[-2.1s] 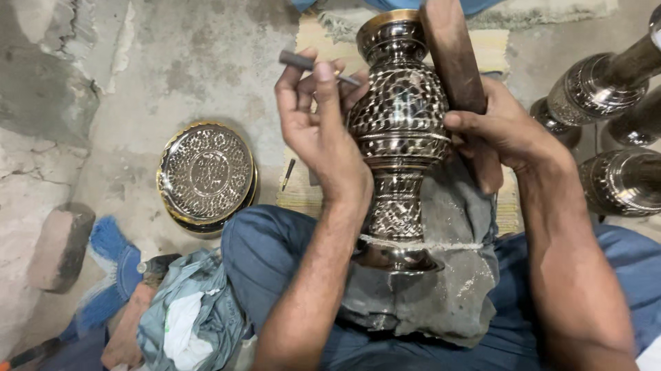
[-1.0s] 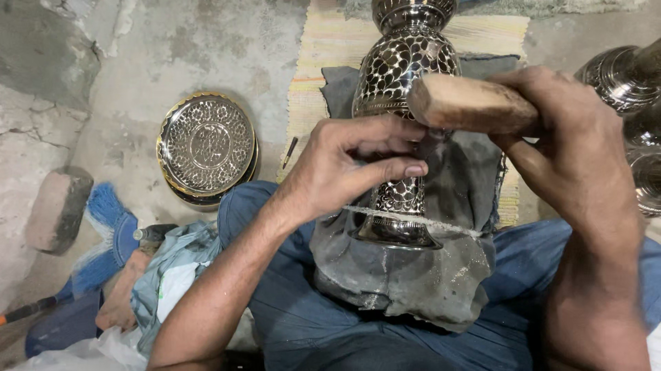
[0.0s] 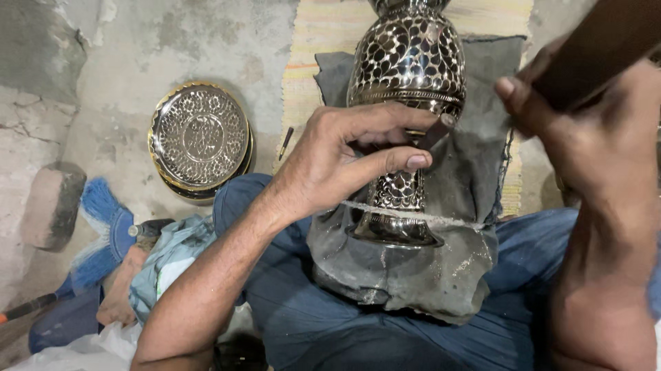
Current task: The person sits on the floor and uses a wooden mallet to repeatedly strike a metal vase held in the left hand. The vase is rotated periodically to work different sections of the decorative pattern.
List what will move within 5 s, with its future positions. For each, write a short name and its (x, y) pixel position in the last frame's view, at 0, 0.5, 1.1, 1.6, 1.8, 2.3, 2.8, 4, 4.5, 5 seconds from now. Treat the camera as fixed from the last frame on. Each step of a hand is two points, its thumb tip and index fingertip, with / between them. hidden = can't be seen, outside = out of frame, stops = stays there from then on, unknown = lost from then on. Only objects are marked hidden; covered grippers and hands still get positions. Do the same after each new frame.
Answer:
wooden block mallet: (599, 54) (587, 60) (530, 88) (585, 71) (583, 87) (612, 80) (588, 73) (558, 58) (552, 48) (547, 63)
small metal chisel: (435, 135) (432, 136) (431, 138) (431, 138) (430, 138) (430, 126) (449, 141) (412, 132) stops
left hand: (419, 164)/(430, 124) (415, 166)/(429, 128) (410, 166)/(422, 126) (409, 165)/(425, 128) (409, 161)/(422, 128) (412, 155)/(422, 117) (430, 169)/(441, 133) (412, 163)/(402, 125) (417, 163)/(409, 123) (419, 164)/(411, 123)
right hand: (507, 100)/(524, 93) (498, 104)/(523, 99) (508, 104)/(533, 96) (515, 123)/(528, 117) (511, 121)/(526, 117) (504, 115)/(531, 81) (498, 73)/(529, 71) (506, 65)/(517, 73) (513, 87)/(524, 73) (509, 111)/(515, 101)

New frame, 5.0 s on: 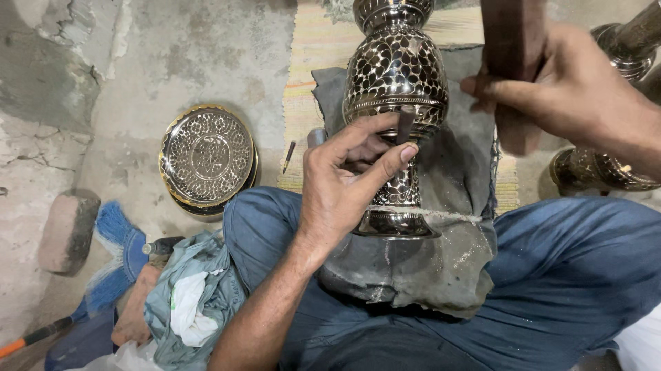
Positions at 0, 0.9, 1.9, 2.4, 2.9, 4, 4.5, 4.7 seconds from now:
wooden block mallet: (514, 62) (523, 62) (460, 98) (462, 82) (464, 87) (525, 41) (505, 31) (520, 38)
small metal chisel: (404, 127) (407, 129) (404, 139) (396, 131) (401, 126) (390, 126) stops
left hand: (407, 154)/(398, 120) (409, 155)/(400, 120) (410, 159)/(401, 120) (399, 150)/(390, 117) (404, 151)/(395, 118) (400, 147)/(380, 119) stops
right hand: (486, 106)/(491, 97) (502, 105)/(492, 93) (486, 102)/(497, 75) (479, 97)/(493, 57) (496, 96)/(507, 73) (492, 73)/(510, 83) (494, 88)/(493, 69) (491, 82)/(497, 68)

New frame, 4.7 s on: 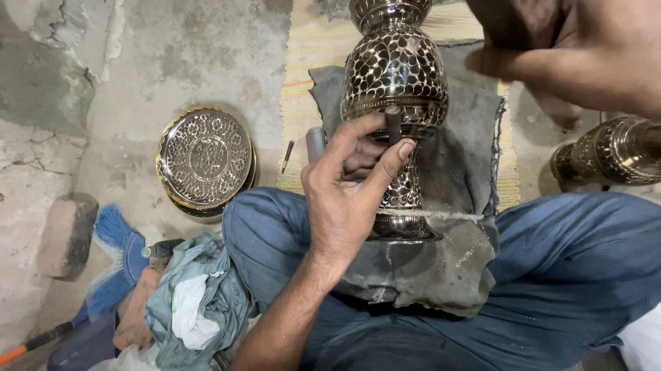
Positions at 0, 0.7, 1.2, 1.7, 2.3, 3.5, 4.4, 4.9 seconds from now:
wooden block mallet: (522, 36) (517, 37) (522, 39) (536, 37) (429, 83) (506, 74) (574, 74) (561, 71)
small metal chisel: (393, 127) (393, 126) (393, 125) (384, 129) (369, 144) (412, 148) (416, 155) (415, 156)
left hand: (404, 149)/(384, 122) (403, 150)/(385, 120) (402, 149)/(384, 118) (393, 152)/(373, 122) (380, 148)/(352, 128) (403, 177)/(412, 141) (400, 181)/(414, 144) (397, 180)/(412, 145)
right hand: (492, 81)/(498, 67) (486, 84)/(490, 64) (497, 88)/(498, 81) (498, 64)/(518, 78) (491, 82)/(490, 62) (478, 110)/(512, 82) (487, 115)/(506, 106) (473, 122)/(493, 112)

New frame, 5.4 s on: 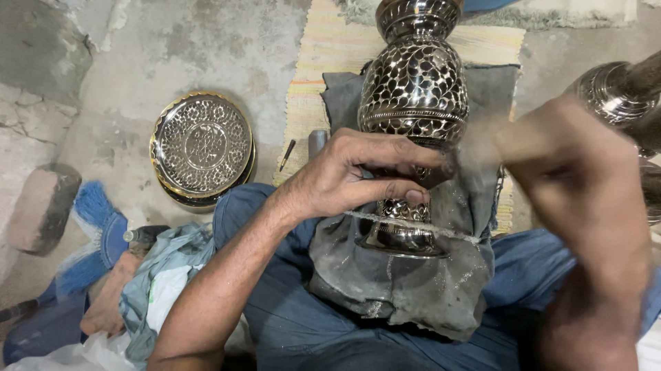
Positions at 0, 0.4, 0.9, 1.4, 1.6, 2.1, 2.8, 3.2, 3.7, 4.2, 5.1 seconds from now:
wooden block mallet: (522, 139) (599, 120) (556, 133) (605, 134) (533, 167) (520, 104) (589, 99) (568, 125) (610, 100) (594, 101) (618, 100)
small metal chisel: (436, 175) (436, 173) (437, 173) (451, 179) (453, 181) (460, 157) (458, 163) (455, 164) (452, 166) (451, 166) (453, 156)
left hand: (415, 197)/(432, 168) (417, 193)/(438, 161) (417, 190)/(432, 160) (430, 199)/(449, 165) (429, 203)/(450, 167) (447, 186)/(457, 146) (444, 186)/(459, 147) (436, 191)/(450, 155) (435, 189)/(451, 152) (431, 191)/(438, 166) (440, 180)/(450, 145)
right hand: (511, 142)/(524, 137) (506, 139)/(524, 133) (508, 158)/(523, 150) (504, 133)/(529, 120) (488, 124)/(520, 121) (506, 125)/(544, 91) (507, 140)/(526, 128) (515, 136)/(535, 125) (513, 142)/(532, 131) (506, 143)/(526, 137) (534, 115)/(559, 110)

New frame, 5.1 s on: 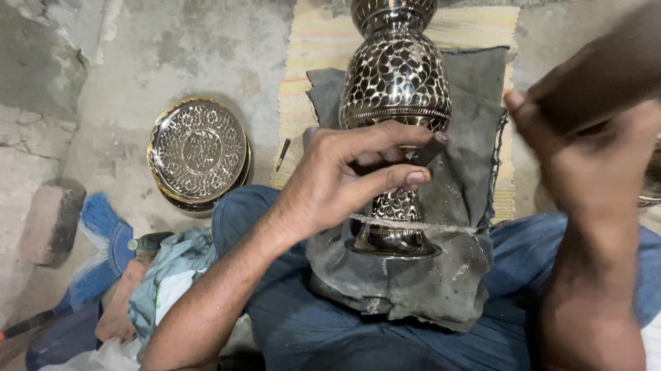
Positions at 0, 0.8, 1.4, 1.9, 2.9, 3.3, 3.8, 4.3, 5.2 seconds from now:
wooden block mallet: (597, 80) (529, 111) (584, 78) (552, 86) (483, 127) (484, 128) (479, 128) (581, 77) (522, 117)
small metal chisel: (430, 150) (431, 144) (443, 148) (441, 150) (426, 160) (427, 158) (423, 159) (437, 145) (443, 154)
left hand: (418, 177)/(427, 139) (422, 180)/(431, 144) (433, 177)/(437, 140) (425, 179)/(432, 143) (419, 182)/(432, 144) (415, 181)/(429, 149) (418, 177)/(429, 143) (428, 173)/(429, 142) (422, 182)/(429, 148)
right hand: (512, 102)/(537, 96) (493, 102)/(529, 86) (500, 120)/(519, 108) (495, 127)/(508, 112) (493, 125)/(509, 116) (501, 135)/(517, 132) (495, 135)/(517, 114) (502, 120)/(519, 110) (494, 124)/(512, 112)

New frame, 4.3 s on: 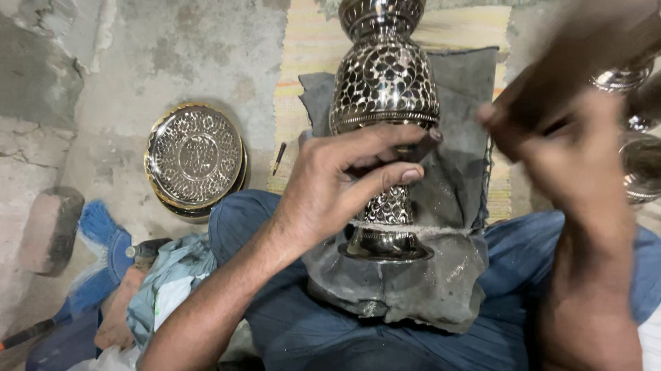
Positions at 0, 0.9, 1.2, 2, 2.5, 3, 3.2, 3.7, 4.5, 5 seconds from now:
engraved metal vase: (384, 120) (384, 122) (383, 128) (384, 121) (367, 126) (362, 128) stops
wooden block mallet: (563, 77) (509, 117) (463, 79) (466, 84) (393, 144) (393, 137) (398, 135) (401, 76) (418, 113) (406, 111)
small metal chisel: (423, 147) (430, 157) (280, 89) (344, 154) (342, 200) (342, 198) (346, 198) (353, 175) stops
left hand: (415, 176)/(416, 145) (410, 184)/(416, 150) (301, 102)/(300, 88) (361, 164)/(344, 138) (368, 194)/(349, 174) (372, 198)/(348, 174) (377, 194)/(351, 174) (370, 193)/(350, 175) (372, 184)/(351, 167) (372, 188)/(353, 165)
right hand: (488, 121)/(505, 111) (482, 125)/(498, 113) (419, 144)/(470, 82) (443, 151)/(464, 107) (450, 138)/(434, 88) (456, 124)/(438, 81) (457, 119)/(439, 78) (475, 108)/(454, 58) (469, 105)/(441, 65) (463, 101)/(446, 71)

